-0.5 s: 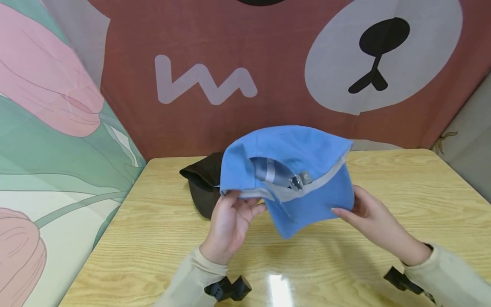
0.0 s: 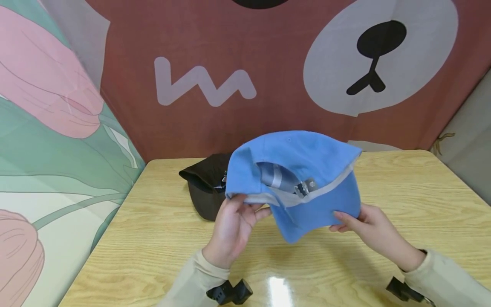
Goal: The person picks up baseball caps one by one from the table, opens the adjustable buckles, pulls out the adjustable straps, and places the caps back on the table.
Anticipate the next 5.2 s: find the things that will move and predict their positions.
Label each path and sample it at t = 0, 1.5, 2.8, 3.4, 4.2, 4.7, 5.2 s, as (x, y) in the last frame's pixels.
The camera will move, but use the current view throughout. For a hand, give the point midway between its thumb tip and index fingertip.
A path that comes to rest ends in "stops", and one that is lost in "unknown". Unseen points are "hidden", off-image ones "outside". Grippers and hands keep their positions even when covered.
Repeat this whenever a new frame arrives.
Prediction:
light blue baseball cap: (295, 182) (360, 173) (404, 172) (416, 178) (420, 184) stops
left hand: (255, 184) (252, 191) (253, 196) (254, 197) (254, 198) (251, 200) (248, 203)
right hand: (337, 214) (384, 212) (416, 213) (424, 215) (431, 212) unknown

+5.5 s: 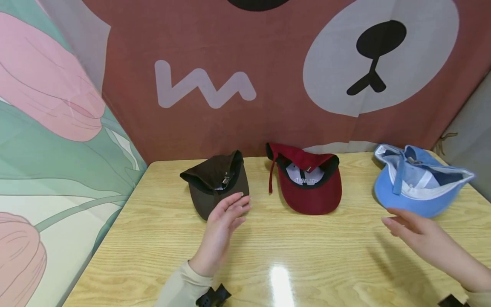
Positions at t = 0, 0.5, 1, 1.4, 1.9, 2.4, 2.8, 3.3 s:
left hand: (244, 201) (248, 201) (256, 212) (259, 220) stops
right hand: (389, 215) (364, 210) (345, 219) (343, 223) (342, 224) (339, 224) stops

